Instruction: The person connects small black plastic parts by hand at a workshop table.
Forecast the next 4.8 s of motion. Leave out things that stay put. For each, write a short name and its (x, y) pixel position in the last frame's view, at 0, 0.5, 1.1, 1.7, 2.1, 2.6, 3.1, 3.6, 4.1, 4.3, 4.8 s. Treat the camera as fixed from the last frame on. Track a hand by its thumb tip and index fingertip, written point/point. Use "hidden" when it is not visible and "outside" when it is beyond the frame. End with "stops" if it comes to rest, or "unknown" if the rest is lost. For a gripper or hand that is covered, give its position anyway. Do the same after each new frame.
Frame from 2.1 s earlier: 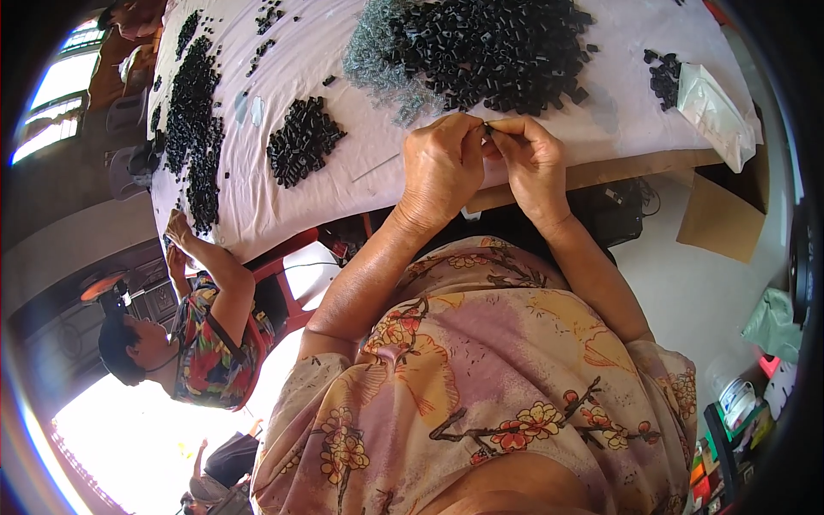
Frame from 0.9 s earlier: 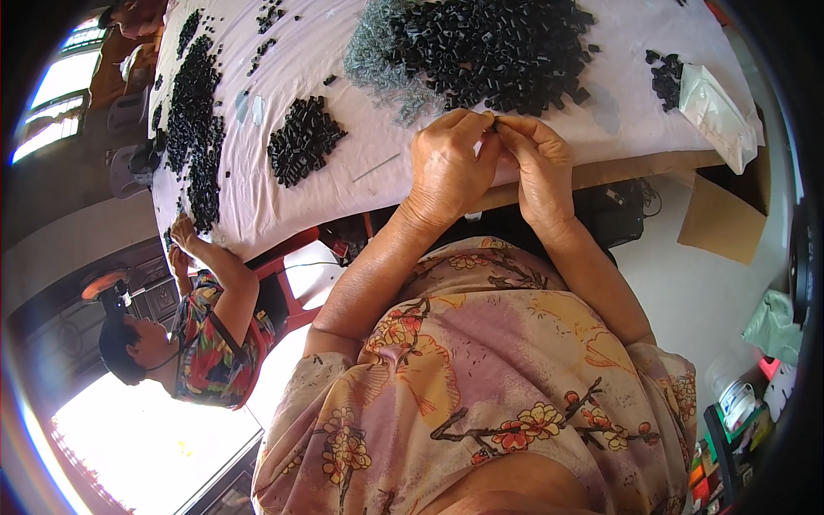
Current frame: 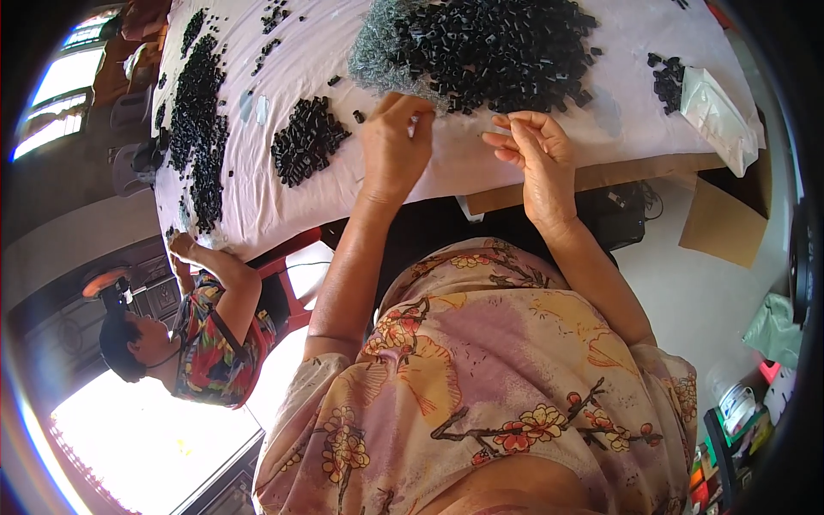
left hand: (426, 114)/(428, 109) (462, 128)/(463, 119) (437, 119)/(437, 110) (443, 120)/(448, 111) (450, 119)/(454, 113) (446, 117)/(453, 107) (440, 113)/(444, 102) (456, 115)/(455, 106) (457, 114)/(455, 104) (455, 112)/(454, 103) (463, 119)/(464, 113)
right hand: (518, 120)/(510, 117) (514, 121)/(505, 117) (513, 123)/(506, 120) (513, 122)/(503, 118) (512, 123)/(502, 119) (507, 125)/(500, 123) (507, 124)/(499, 122) (506, 126)/(499, 122) (507, 126)/(498, 119) stops

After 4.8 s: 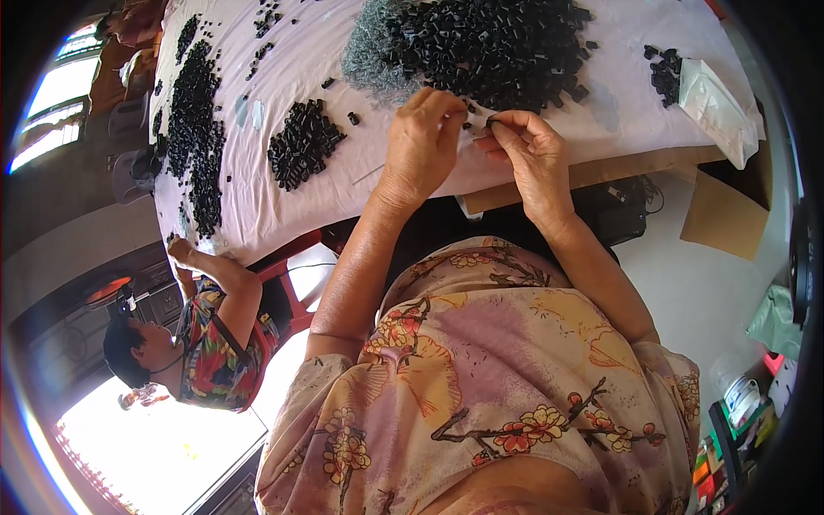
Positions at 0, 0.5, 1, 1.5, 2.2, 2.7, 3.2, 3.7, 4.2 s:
left hand: (459, 117)/(459, 112) (429, 125)/(430, 118) (439, 118)/(443, 105) (456, 121)/(466, 113) (475, 125)/(483, 115) (485, 127)/(485, 119) (477, 120)/(475, 121) (437, 121)/(440, 117) (473, 125)/(474, 120)
right hand: (497, 124)/(489, 118) (502, 123)/(495, 117) (501, 124)/(492, 114) (491, 130)/(486, 127) stops

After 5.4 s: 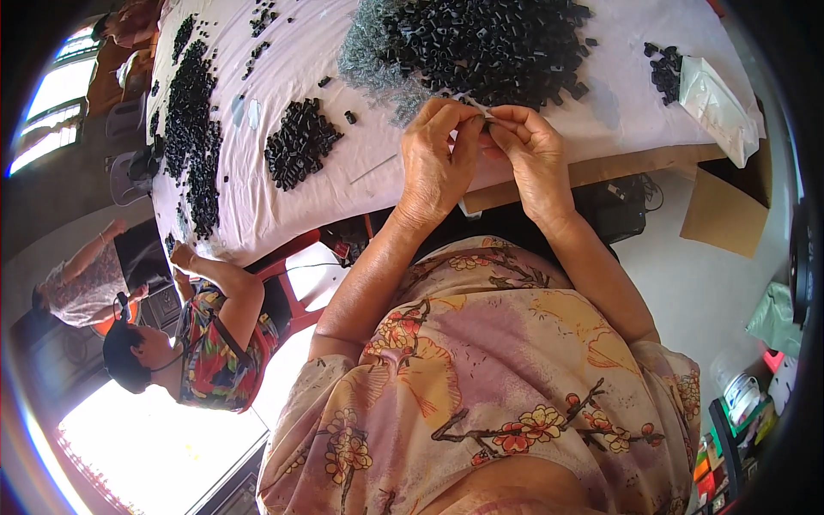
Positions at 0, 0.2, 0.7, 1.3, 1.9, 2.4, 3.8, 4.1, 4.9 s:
left hand: (474, 120)/(477, 119) (474, 121)/(477, 120) (475, 122)/(477, 119) (475, 119)/(478, 117) (444, 119)/(447, 113) (452, 122)/(456, 113) (468, 130)/(470, 126) (468, 130)/(469, 128) (480, 137)/(476, 115)

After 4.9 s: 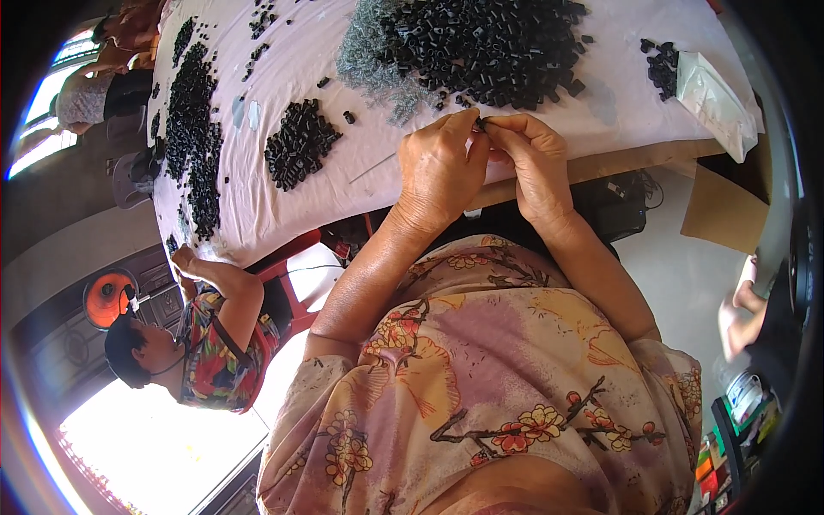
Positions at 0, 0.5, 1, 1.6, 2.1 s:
small black plastic part: (482, 124) (481, 126) (334, 117) hidden hidden
small black plastic part: (478, 125) (478, 126) (330, 118) hidden hidden
left hand: (478, 136)/(474, 113) (479, 134)/(474, 124) (339, 123)/(327, 114) (412, 114)/(414, 106) (438, 107)/(435, 96)

